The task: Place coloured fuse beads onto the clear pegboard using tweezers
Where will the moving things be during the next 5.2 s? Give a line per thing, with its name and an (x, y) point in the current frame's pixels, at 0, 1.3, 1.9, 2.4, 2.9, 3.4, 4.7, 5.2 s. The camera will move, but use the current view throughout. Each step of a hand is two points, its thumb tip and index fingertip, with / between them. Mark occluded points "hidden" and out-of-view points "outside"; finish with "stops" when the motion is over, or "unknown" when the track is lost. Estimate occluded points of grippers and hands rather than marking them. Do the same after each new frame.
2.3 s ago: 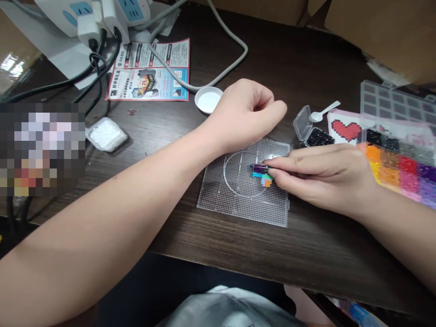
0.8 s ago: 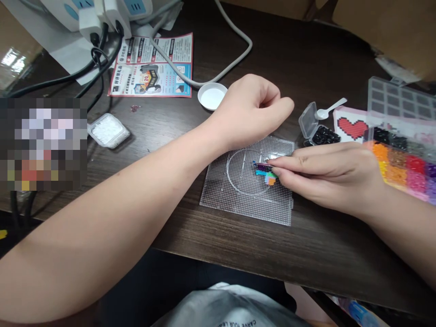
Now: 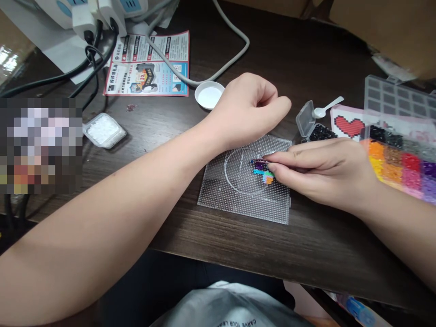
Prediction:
pink tweezers: (274, 163) outside outside outside outside outside (296, 163) (334, 164)
left hand: (288, 108)/(260, 120) (276, 112)/(257, 124) (274, 111)/(257, 123) stops
right hand: (270, 165)/(253, 168) outside outside outside outside outside (288, 167)/(276, 162) (334, 164)/(311, 162)

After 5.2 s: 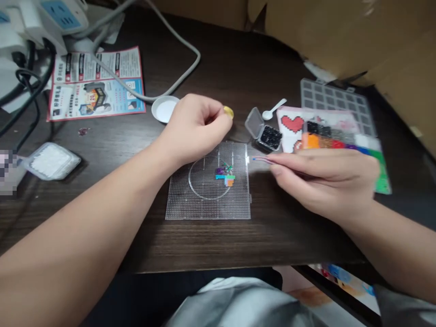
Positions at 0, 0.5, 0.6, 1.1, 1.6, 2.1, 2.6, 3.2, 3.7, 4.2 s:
pink tweezers: (275, 163) (407, 180) (397, 175) (388, 170) (403, 175) (357, 195) (255, 176) (252, 171) stops
right hand: (275, 163)/(259, 164) (397, 178)/(388, 168) (389, 175)/(382, 164) (376, 172)/(369, 162) (386, 177)/(386, 165) (336, 192)/(331, 187) (248, 178)/(236, 174) (244, 173)/(233, 171) (244, 172)/(232, 174) (246, 173)/(234, 175)

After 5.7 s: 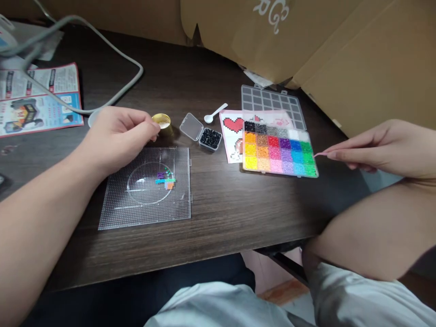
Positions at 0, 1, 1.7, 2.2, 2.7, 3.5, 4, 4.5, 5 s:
pink tweezers: (331, 154) (349, 122) (332, 136) (328, 127) (316, 117) (171, 165) (181, 170) (184, 172) (185, 171)
right hand: (315, 156)/(324, 160) (337, 124)/(353, 136) (313, 146)/(329, 149) (307, 136)/(331, 147) (304, 104)/(301, 129) (157, 183)/(177, 170) (173, 176)/(165, 178) (180, 174)/(168, 176) (180, 173)/(169, 175)

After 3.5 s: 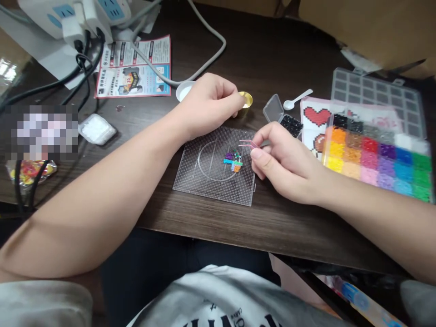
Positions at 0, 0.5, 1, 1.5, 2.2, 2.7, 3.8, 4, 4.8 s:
pink tweezers: (255, 144) (259, 153) (256, 156) (258, 155) (256, 155) stops
right hand: (240, 160)/(253, 152) (247, 157)/(239, 157) (249, 158)/(239, 157) (251, 157)/(240, 156) (250, 157)/(239, 160) (251, 154)/(241, 159) (248, 155)/(238, 158) stops

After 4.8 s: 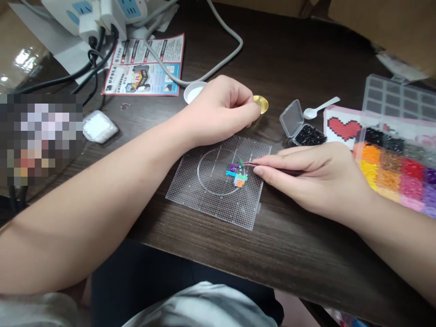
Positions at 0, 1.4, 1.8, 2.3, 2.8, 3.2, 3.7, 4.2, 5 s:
pink tweezers: (264, 166) outside outside outside (261, 163) (266, 166) (264, 167) (263, 167) (260, 166)
right hand: (256, 168)/(244, 170) outside outside outside (249, 166)/(238, 162) (256, 165)/(245, 164) (255, 168)/(243, 165) (254, 166)/(242, 165) (251, 166)/(238, 167)

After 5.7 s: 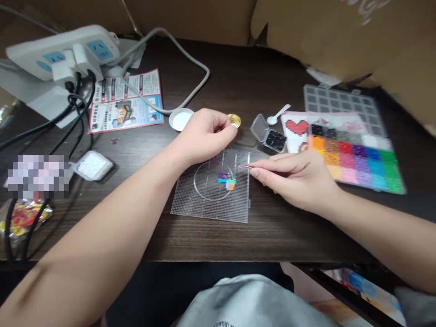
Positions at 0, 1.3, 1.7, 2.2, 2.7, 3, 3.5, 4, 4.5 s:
pink tweezers: (259, 169) (322, 195) (256, 170) (256, 174) (256, 175) (256, 174) (253, 175) (248, 174) (247, 174)
right hand: (249, 171)/(239, 171) (297, 198)/(292, 190) (246, 173)/(237, 174) (250, 174)/(238, 182) (249, 177)/(236, 179) (251, 176)/(239, 180) (250, 175)/(238, 184) (246, 175)/(233, 181) (246, 174)/(233, 183)

